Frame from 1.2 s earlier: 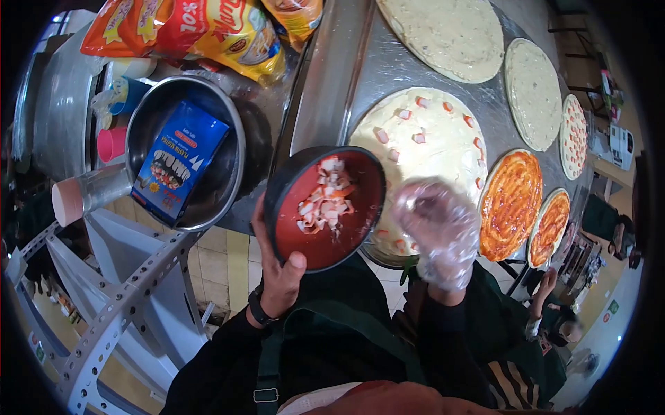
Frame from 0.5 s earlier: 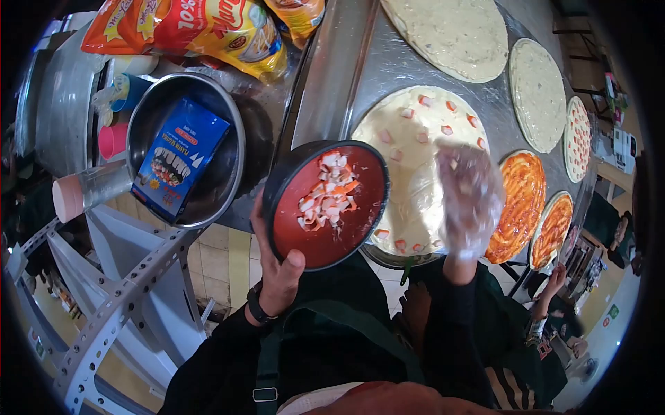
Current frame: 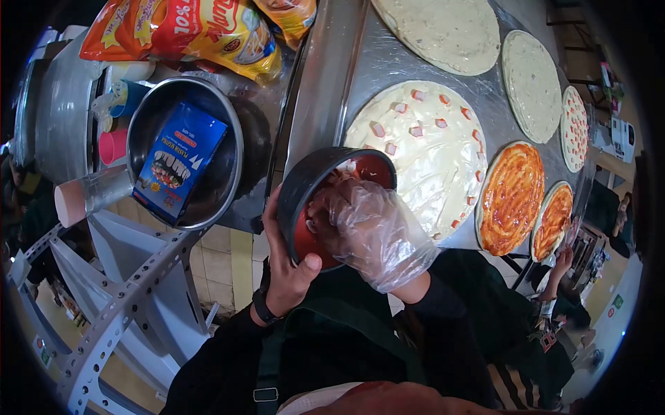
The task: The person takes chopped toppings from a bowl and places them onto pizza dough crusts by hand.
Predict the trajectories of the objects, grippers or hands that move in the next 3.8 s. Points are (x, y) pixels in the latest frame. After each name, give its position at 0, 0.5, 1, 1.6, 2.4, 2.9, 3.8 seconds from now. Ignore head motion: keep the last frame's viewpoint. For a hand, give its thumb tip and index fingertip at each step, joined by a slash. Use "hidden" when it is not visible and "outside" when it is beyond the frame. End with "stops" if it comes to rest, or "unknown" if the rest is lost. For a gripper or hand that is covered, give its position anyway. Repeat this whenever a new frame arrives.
black and red bowl of chopped toppings: (332, 205) (336, 205) (303, 191) (326, 198) (324, 198) (323, 198) (348, 209)
left hand: (319, 260)/(275, 187) (318, 260)/(275, 188) (264, 239)/(248, 196) (298, 248)/(266, 191) unknown
right hand: (332, 219)/(328, 199) (330, 225)/(331, 208) (403, 206)/(411, 206) (371, 234)/(371, 220) (362, 230)/(361, 218) (425, 229)/(433, 226) (372, 247)/(366, 220)

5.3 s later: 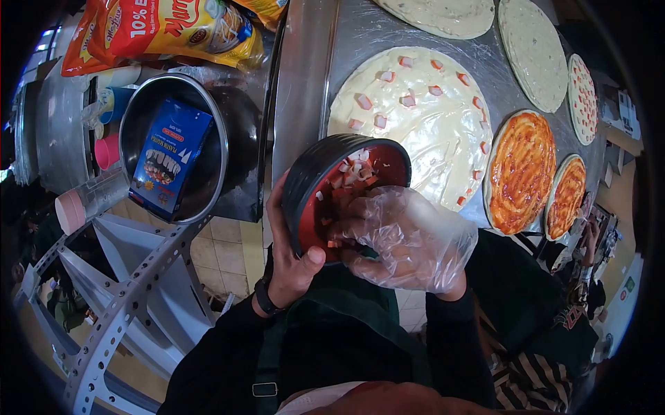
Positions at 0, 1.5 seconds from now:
black and red bowl of chopped toppings: (342, 195) (369, 200)
left hand: (321, 255)/(278, 175) (303, 268)/(285, 172)
right hand: (354, 251)/(342, 227) (476, 246)/(491, 224)

